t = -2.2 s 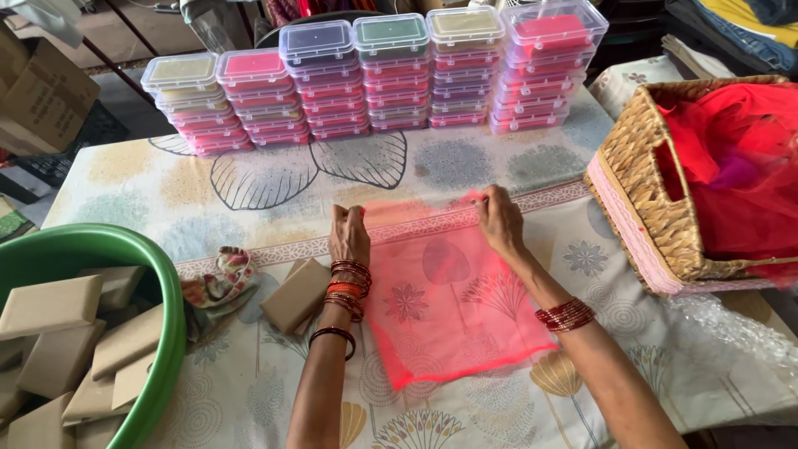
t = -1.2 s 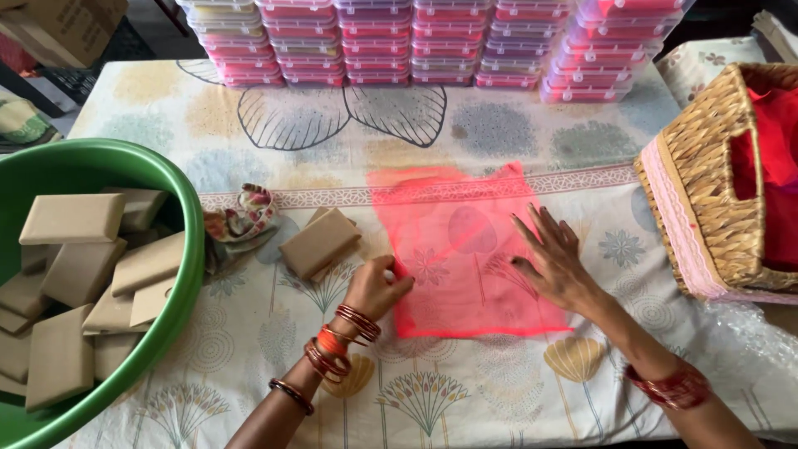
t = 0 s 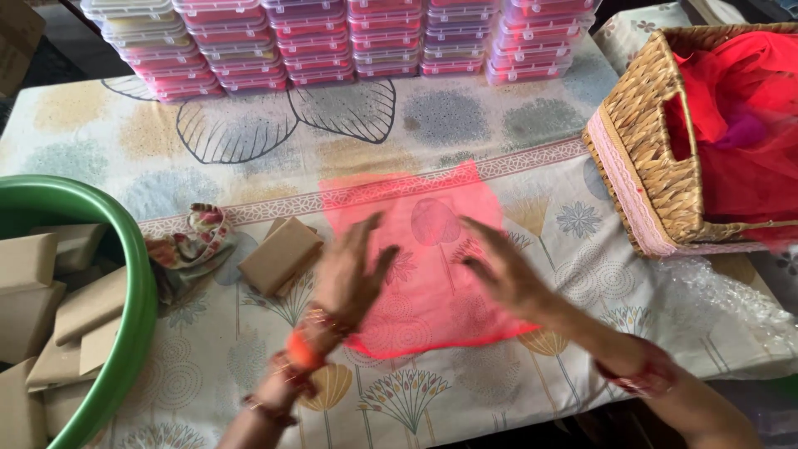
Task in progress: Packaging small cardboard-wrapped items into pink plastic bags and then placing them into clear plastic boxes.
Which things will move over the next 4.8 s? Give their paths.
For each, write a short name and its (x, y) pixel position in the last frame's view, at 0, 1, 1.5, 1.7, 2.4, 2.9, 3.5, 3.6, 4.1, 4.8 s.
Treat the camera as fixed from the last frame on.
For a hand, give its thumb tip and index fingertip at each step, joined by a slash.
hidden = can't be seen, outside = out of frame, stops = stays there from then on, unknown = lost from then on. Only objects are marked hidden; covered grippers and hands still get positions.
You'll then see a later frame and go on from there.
cardboard packet with black print: (279, 256) (279, 256) (279, 256) (279, 256) (279, 256) (282, 254) (298, 228) (350, 221) (434, 224) (430, 233)
cardboard packet with small lettering: (293, 277) (293, 277) (293, 277) (293, 277) (293, 277) (293, 277) (293, 277) (293, 277) (293, 277) (280, 258)
left hand: (398, 252)/(377, 216) (388, 198)/(370, 166) (389, 219)/(369, 180) (406, 304)/(398, 256) (388, 394)/(389, 355) (300, 285)/(259, 236) (320, 244)/(280, 206) (344, 239)/(340, 218) (421, 199)/(424, 219) (300, 273)/(267, 224)
right hand: (460, 265)/(461, 221) (470, 186)/(483, 156) (447, 192)/(452, 160) (454, 263)/(451, 220) (478, 364)/(452, 318) (425, 281)/(400, 253) (462, 195)/(460, 177) (478, 179)/(476, 162) (485, 175)/(467, 163) (474, 186)/(466, 172)

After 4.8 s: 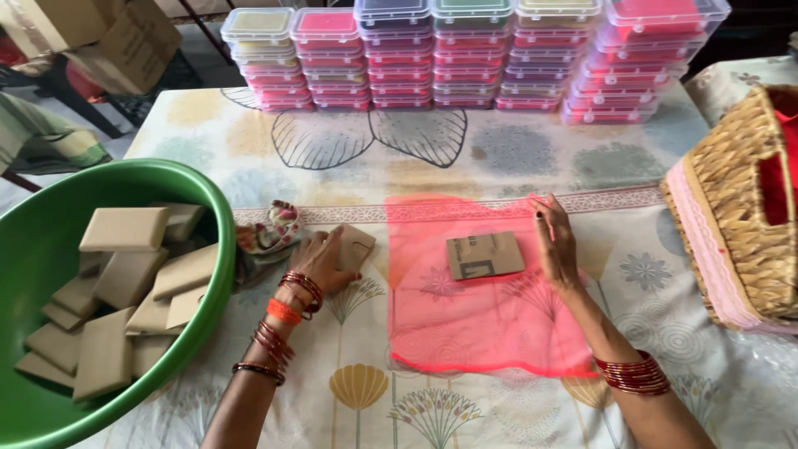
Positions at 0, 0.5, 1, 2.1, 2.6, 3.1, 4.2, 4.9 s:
cardboard packet with small lettering: (349, 251) (420, 248) (484, 256) (505, 251) (491, 252) (484, 250) stops
left hand: (357, 271)/(337, 222) (404, 245)/(420, 233) (465, 237)/(461, 232) (474, 276)/(488, 230) (445, 288)/(458, 225) (446, 283)/(450, 224) (451, 286)/(452, 226) (453, 289)/(454, 231)
right hand: (537, 216)/(530, 201) (531, 222)/(525, 198) (511, 234)/(505, 219) (523, 228)/(511, 218) (520, 276)/(504, 223) (519, 278)/(509, 225) (516, 280)/(507, 230) (518, 285)/(509, 230)

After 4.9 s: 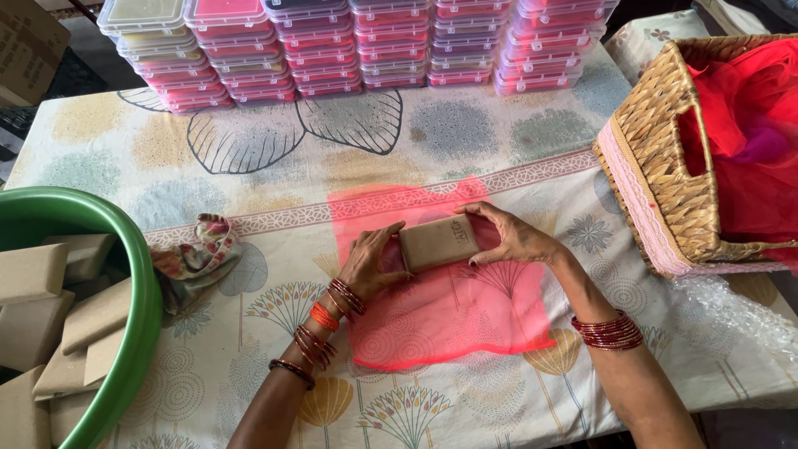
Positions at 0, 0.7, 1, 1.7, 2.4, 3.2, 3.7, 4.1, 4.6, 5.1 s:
pink mesh wrapping sheet: (440, 277) (440, 277) (440, 277) (440, 277) (444, 281) (445, 280) (445, 279) (448, 292) (447, 297) (450, 304)
cardboard packet with small lettering: (438, 243) (440, 246) (440, 246) (441, 245) (438, 250) (436, 256) (444, 260) stops
left hand: (410, 280)/(402, 221) (412, 283)/(407, 224) (413, 283)/(408, 228) (417, 266)/(407, 218) (430, 204)/(424, 192) (423, 191)/(425, 182) (415, 221)/(396, 195) (377, 238)/(371, 238) (348, 293)/(346, 295) (429, 267)/(419, 227)
right hand: (473, 267)/(457, 212) (472, 271)/(468, 227) (471, 272)/(457, 217) (475, 223)/(465, 198) (449, 277)/(432, 225) (450, 285)/(428, 229) (468, 213)/(467, 191) (501, 233)/(507, 223) (541, 255)/(528, 256) (473, 254)/(461, 223)

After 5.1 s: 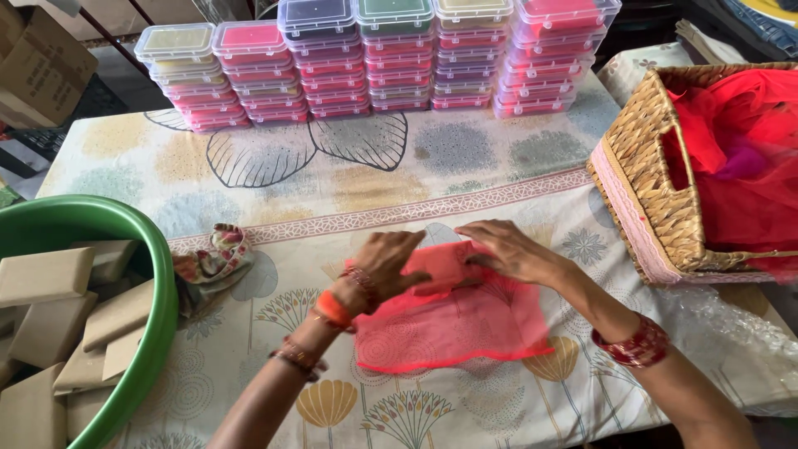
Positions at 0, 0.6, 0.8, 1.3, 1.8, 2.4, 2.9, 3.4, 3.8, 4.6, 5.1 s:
pink mesh wrapping sheet: (449, 308) (447, 305) (446, 304) (445, 304) (446, 292) (446, 301) (447, 303) (450, 305) (449, 309) (436, 291) (445, 294)
left hand: (429, 271)/(420, 233) (429, 296)/(429, 236) (431, 296)/(428, 231) (428, 280)/(432, 236) (428, 277)/(432, 242) (435, 291)/(433, 261) (433, 287)/(424, 253) (439, 322)/(423, 275) (432, 328)/(422, 294) (383, 309)/(412, 277) (434, 322)/(412, 270)
right hand: (470, 260)/(460, 230) (465, 281)/(448, 229) (466, 284)/(447, 233) (462, 286)/(452, 244) (468, 273)/(451, 243) (486, 279)/(457, 262) (467, 286)/(458, 249) (472, 326)/(461, 270) (475, 317)/(467, 280) (469, 318)/(464, 281) (472, 317)/(461, 266)

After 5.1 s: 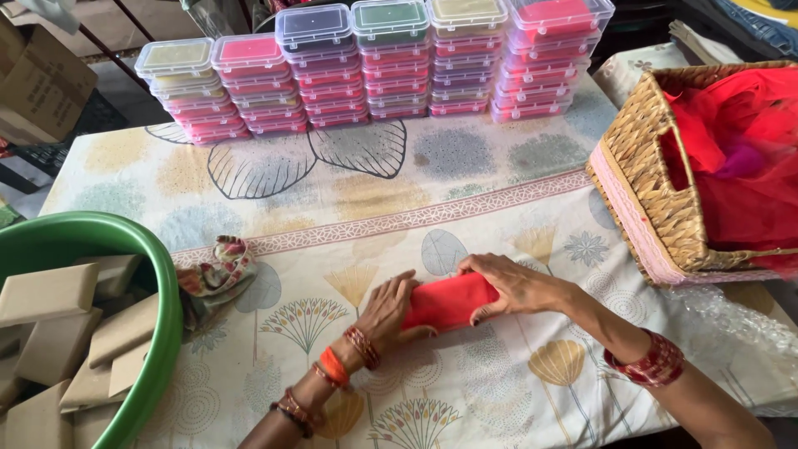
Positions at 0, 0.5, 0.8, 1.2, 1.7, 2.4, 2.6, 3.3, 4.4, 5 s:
pink mesh wrapping sheet: (446, 302) (449, 291) (437, 262) (437, 263) (431, 265) (418, 266) (429, 268) (432, 273) (433, 263) (427, 269)
left hand: (436, 331)/(413, 279) (399, 296)/(417, 271) (397, 264)/(431, 251) (396, 271)/(425, 251) (399, 271)/(426, 253) (374, 271)/(377, 266) (415, 253)/(419, 253) (449, 249)/(447, 251) (469, 305)/(446, 238) (468, 310)/(461, 249)
right hand: (474, 324)/(461, 273) (513, 284)/(478, 269) (492, 246)/(462, 230) (502, 249)/(462, 234) (440, 271)/(433, 264) (430, 267)/(436, 263) (430, 261)/(436, 241) (437, 262)/(448, 242) (456, 219)/(466, 196) outside

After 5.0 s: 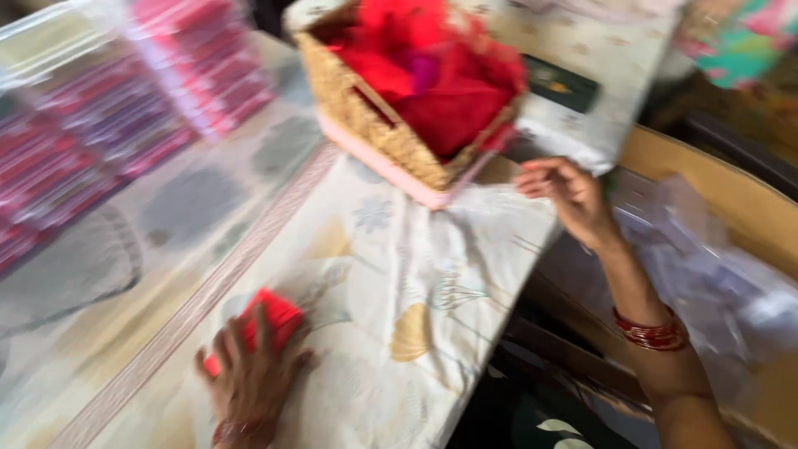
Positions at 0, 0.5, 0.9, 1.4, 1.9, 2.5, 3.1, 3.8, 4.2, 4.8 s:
pink mesh wrapping sheet: (259, 327) (259, 327) (267, 315) (127, 371) outside outside outside (232, 358) (244, 352) (211, 393)
clear plastic box: hidden (631, 263) (616, 260) (708, 191) (170, 363) (173, 380) (201, 373) (186, 396) (192, 399) (212, 386)
left hand: (314, 353)/(261, 305) (303, 339)/(263, 303) (301, 330)/(265, 292) (61, 388)/(126, 340) outside outside outside (229, 367)/(210, 345) (247, 354)/(230, 342) outside
right hand: (542, 180)/(527, 169) (632, 236)/(647, 229) (577, 235)/(615, 218) (694, 215)/(764, 219) (249, 359)/(198, 374) (235, 376)/(197, 364) (229, 328)/(189, 316) (174, 324)/(150, 314) (196, 335)/(168, 327) (283, 376)/(248, 380)

